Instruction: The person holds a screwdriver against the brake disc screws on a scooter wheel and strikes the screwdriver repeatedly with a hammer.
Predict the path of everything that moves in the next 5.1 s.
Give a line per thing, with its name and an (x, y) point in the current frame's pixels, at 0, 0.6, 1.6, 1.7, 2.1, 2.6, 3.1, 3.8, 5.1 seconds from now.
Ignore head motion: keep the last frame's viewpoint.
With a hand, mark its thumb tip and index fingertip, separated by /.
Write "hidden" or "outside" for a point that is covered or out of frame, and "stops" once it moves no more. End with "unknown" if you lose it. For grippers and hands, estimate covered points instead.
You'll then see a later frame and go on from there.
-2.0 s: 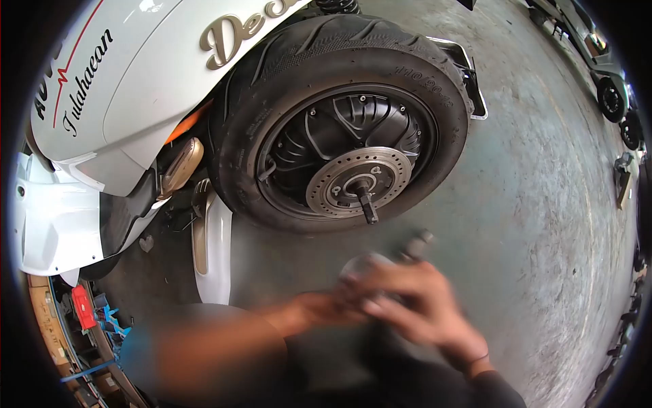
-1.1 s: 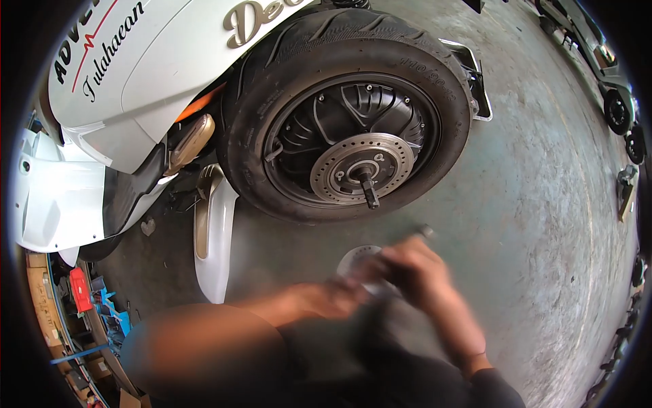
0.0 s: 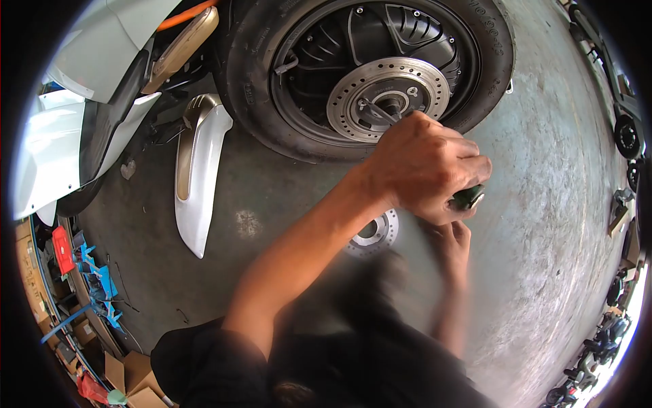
ball-peen hammer: (433, 203) (426, 213) (497, 248) (505, 248) (526, 252) (553, 294) (480, 261) (482, 273) (498, 283)
left hand: (471, 191)/(461, 179) (471, 178)/(458, 172) (464, 178)/(462, 178) (461, 180)/(460, 180) (459, 186)/(456, 183) (468, 168)/(458, 172) (469, 177)/(462, 180) (468, 168)/(462, 171) (463, 180)/(458, 180)
right hand: (442, 212)/(432, 213) (428, 219)/(435, 211) (503, 249)/(483, 227) (511, 249)/(489, 229) (526, 255)/(504, 231) (555, 287)/(541, 253) (469, 246)/(466, 243) (475, 254)/(468, 262) (484, 253)/(474, 243)

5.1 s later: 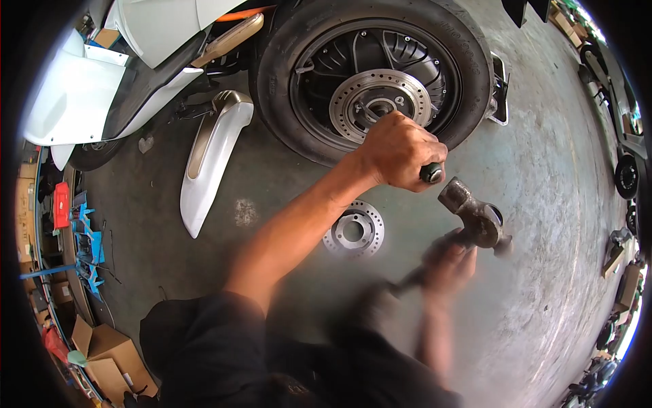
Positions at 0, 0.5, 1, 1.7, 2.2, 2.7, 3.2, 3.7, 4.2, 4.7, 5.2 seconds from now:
green-handled screwdriver: (401, 146) (405, 142) (396, 164) (400, 147) (397, 145) (399, 145) (405, 151) (404, 144) (403, 142) stops
ball-peen hammer: (459, 242) (545, 321) (411, 276) (432, 278) (443, 270) (477, 249) (447, 251) (420, 289) (447, 268) (460, 228) (497, 245)
left hand: (433, 166)/(427, 164) (436, 156)/(429, 158) (424, 176)/(414, 176) (439, 159)/(422, 164) (437, 156)/(417, 161) (439, 160)/(422, 163) (437, 160)/(424, 165) (440, 154)/(424, 159) (439, 153)/(427, 158) (440, 156)/(436, 155) (446, 148)/(431, 153)
right hand: (454, 237)/(447, 233) (577, 360)/(570, 323) (406, 275)/(410, 279) (431, 276)/(433, 287) (441, 269)/(438, 277) (470, 258)/(468, 245) (440, 251)/(448, 246) (415, 289)/(420, 297) (442, 265)/(444, 276) (455, 225)/(453, 223) (534, 304)/(528, 274)

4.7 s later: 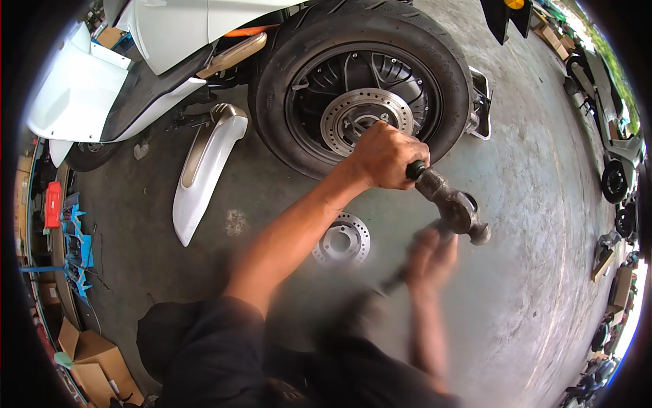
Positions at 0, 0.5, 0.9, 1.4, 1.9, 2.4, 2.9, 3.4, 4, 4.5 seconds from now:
green-handled screwdriver: (388, 151) (388, 149) (393, 155) (390, 151) (387, 153) (390, 151) (391, 149) (379, 163) (384, 152) (388, 152)
ball-peen hammer: (440, 231) (475, 244) (409, 295) (427, 287) (418, 273) (453, 256) (536, 307) (401, 280) (407, 287) (408, 285)
left hand: (420, 166)/(416, 165) (425, 158)/(411, 162) (429, 161)/(414, 166) (426, 158)/(408, 162) (421, 159)/(404, 165) (426, 158)/(411, 163) (425, 154)/(411, 160) (409, 169)/(391, 176) (419, 157)/(401, 164) (422, 157)/(405, 164)
right hand: (434, 227)/(433, 227) (515, 296)/(507, 269) (405, 293)/(412, 301) (425, 285)/(426, 298) (417, 273)/(419, 284) (448, 256)/(435, 253) (582, 344)/(567, 308) (400, 276)/(405, 283) (406, 283)/(409, 298) (406, 281)/(410, 295)

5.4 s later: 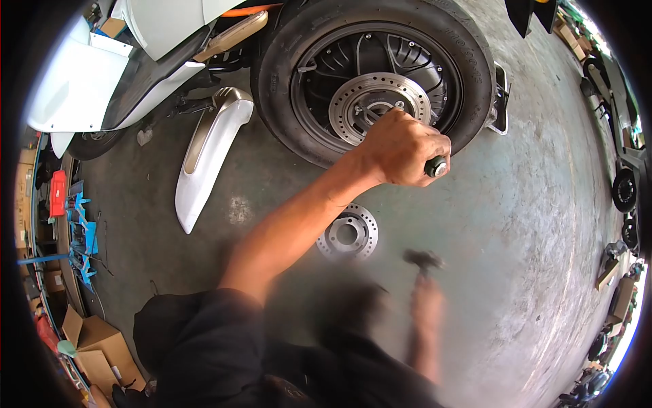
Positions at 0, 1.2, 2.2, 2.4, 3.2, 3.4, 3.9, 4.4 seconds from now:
green-handled screwdriver: (405, 144) (410, 138) (411, 141) (408, 140) (407, 141) (408, 141) (412, 136) (414, 133)
ball-peen hammer: (422, 278) (480, 228) (458, 266) (459, 264) (463, 259) (466, 258) (482, 218) (545, 299)
left hand: (439, 154)/(428, 158) (445, 153)/(440, 150) (448, 154)/(441, 156) (445, 153)/(438, 155) (442, 152)/(435, 155) (442, 152)/(435, 154) (448, 151)/(442, 147) (449, 139)/(442, 140)
right hand: (421, 274)/(423, 288) (477, 229)/(470, 228) (450, 259)/(448, 274) (451, 256)/(448, 271) (454, 251)/(451, 266) (456, 251)/(455, 266) (496, 224)/(473, 216) (585, 353)/(576, 322)

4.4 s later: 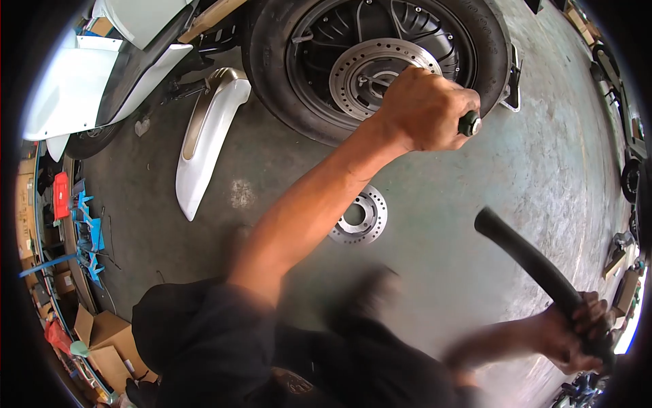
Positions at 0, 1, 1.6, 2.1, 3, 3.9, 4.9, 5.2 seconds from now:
ball-peen hammer: (563, 296) (468, 250) (509, 205) (564, 291) (457, 257) (509, 215) (444, 268) (442, 273)
left hand: (466, 113)/(459, 113) (468, 125)/(459, 124) (465, 129)/(459, 121) (464, 118)/(458, 118) (468, 124)/(457, 123) (463, 129)/(455, 123) (461, 131)/(450, 133) (466, 121)/(454, 124)
right hand: (595, 359)/(592, 325) (467, 244)/(459, 257) (507, 196)/(494, 195) (595, 336)/(582, 310) (453, 251)/(451, 265) (498, 200)/(487, 202) (440, 263)/(440, 275) (442, 267)/(437, 280)

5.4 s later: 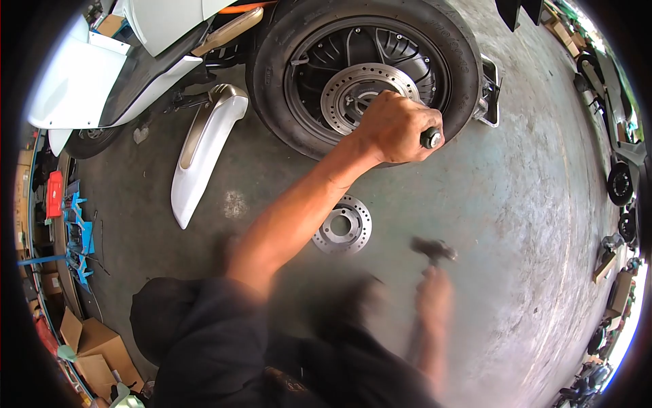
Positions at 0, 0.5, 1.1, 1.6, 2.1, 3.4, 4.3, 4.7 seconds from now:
green-handled screwdriver: (398, 122) (400, 121) (401, 118) (410, 134) (399, 121) (403, 124) (399, 119) (397, 120)
ball-peen hammer: (431, 271) (491, 229) (552, 291) (442, 263) (431, 275) (478, 223) (431, 304) (450, 273)
left hand: (435, 130)/(426, 132) (438, 130)/(428, 130) (435, 126)/(426, 125) (445, 145)/(432, 147) (438, 130)/(427, 131) (439, 135)/(435, 135) (437, 126)/(427, 127) (436, 127)/(426, 128)
right hand: (433, 267)/(424, 276) (498, 229)/(477, 223) (600, 336)/(598, 291) (439, 257)/(435, 273) (427, 279)/(425, 273) (472, 227)/(475, 231) (423, 308)/(425, 312) (443, 274)/(441, 279)

